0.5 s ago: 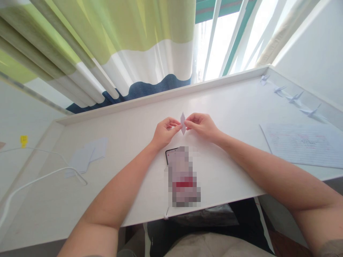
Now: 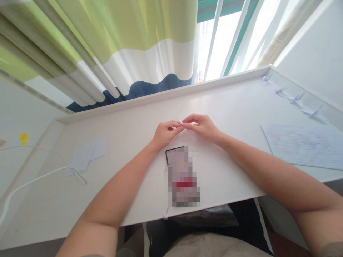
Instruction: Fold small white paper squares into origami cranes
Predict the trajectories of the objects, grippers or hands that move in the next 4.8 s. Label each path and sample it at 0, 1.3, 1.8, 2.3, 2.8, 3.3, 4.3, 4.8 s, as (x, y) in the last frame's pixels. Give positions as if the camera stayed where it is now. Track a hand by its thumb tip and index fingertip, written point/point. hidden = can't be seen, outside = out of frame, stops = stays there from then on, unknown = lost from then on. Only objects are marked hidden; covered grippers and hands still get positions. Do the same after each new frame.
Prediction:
left hand: (186, 127)/(184, 128) (185, 126)/(182, 125) (183, 124)/(183, 123) (183, 123)/(179, 123) (183, 124)/(181, 124) (182, 125)/(177, 123) (183, 124)/(180, 124) (183, 122)/(180, 128)

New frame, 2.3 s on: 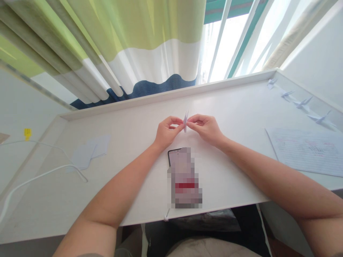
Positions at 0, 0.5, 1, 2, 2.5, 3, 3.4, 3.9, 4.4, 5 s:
left hand: (187, 124)/(183, 124) (187, 125)/(184, 125) (186, 126)/(181, 123) (187, 125)/(183, 125) (187, 123)/(184, 128) (186, 126)/(182, 128) (182, 122)/(180, 126) (183, 125)/(180, 129) (185, 127)/(181, 132) (186, 126)/(183, 130)
right hand: (185, 123)/(188, 124) (185, 124)/(187, 125) (184, 124)/(189, 123) (184, 124)/(187, 127) (183, 125)/(187, 128) (184, 125)/(185, 121) (185, 131)/(180, 130) (184, 135)/(180, 131) (184, 133)/(184, 134) (186, 129)/(186, 130)

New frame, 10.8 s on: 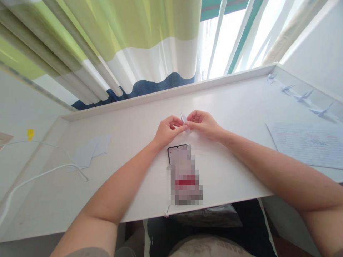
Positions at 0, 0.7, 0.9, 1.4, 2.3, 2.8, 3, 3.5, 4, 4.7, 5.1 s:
left hand: (188, 127)/(181, 125) (186, 124)/(181, 121) (189, 126)/(180, 123) (179, 115)/(180, 120) (187, 124)/(182, 126) stops

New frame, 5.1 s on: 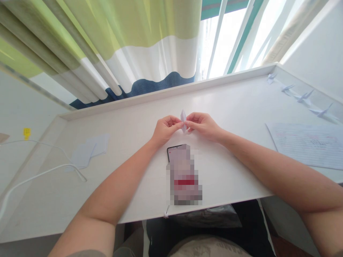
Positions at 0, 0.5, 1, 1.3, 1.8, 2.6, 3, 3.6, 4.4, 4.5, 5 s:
left hand: (186, 124)/(180, 125) (187, 124)/(183, 122) (186, 124)/(184, 121) (186, 124)/(184, 123) (186, 122)/(184, 120) (187, 123)/(182, 123) (185, 124)/(183, 124) (186, 123)/(182, 120) (183, 120)/(179, 124) stops
right hand: (183, 122)/(186, 124) (183, 124)/(184, 126) (183, 123)/(183, 122) (183, 123)/(185, 122) (183, 124)/(186, 122) (183, 124)/(189, 122) (183, 123)/(188, 124) (183, 124)/(187, 121) (183, 129)/(183, 128) stops

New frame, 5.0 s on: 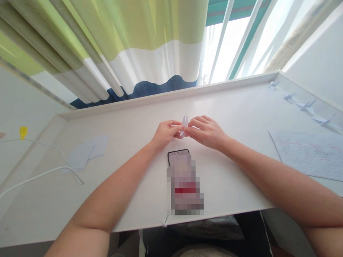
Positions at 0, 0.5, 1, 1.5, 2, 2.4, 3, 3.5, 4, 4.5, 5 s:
left hand: (187, 126)/(182, 127) (191, 130)/(186, 127) (189, 125)/(184, 128) (190, 126)/(184, 129) (192, 127)/(185, 131) (192, 127)/(187, 131) (186, 122)/(183, 126) (188, 123)/(184, 128) (188, 126)/(185, 126) (190, 128)/(189, 124) (189, 125)/(184, 123)
right hand: (185, 132)/(184, 134) (189, 126)/(191, 131) (186, 128)/(189, 127) (185, 128)/(189, 121) (187, 125)/(187, 125) (187, 124)/(188, 125) (185, 128)/(182, 127) (191, 127)/(180, 128) (189, 129)/(184, 131) (185, 126)/(189, 127) (187, 124)/(189, 124)

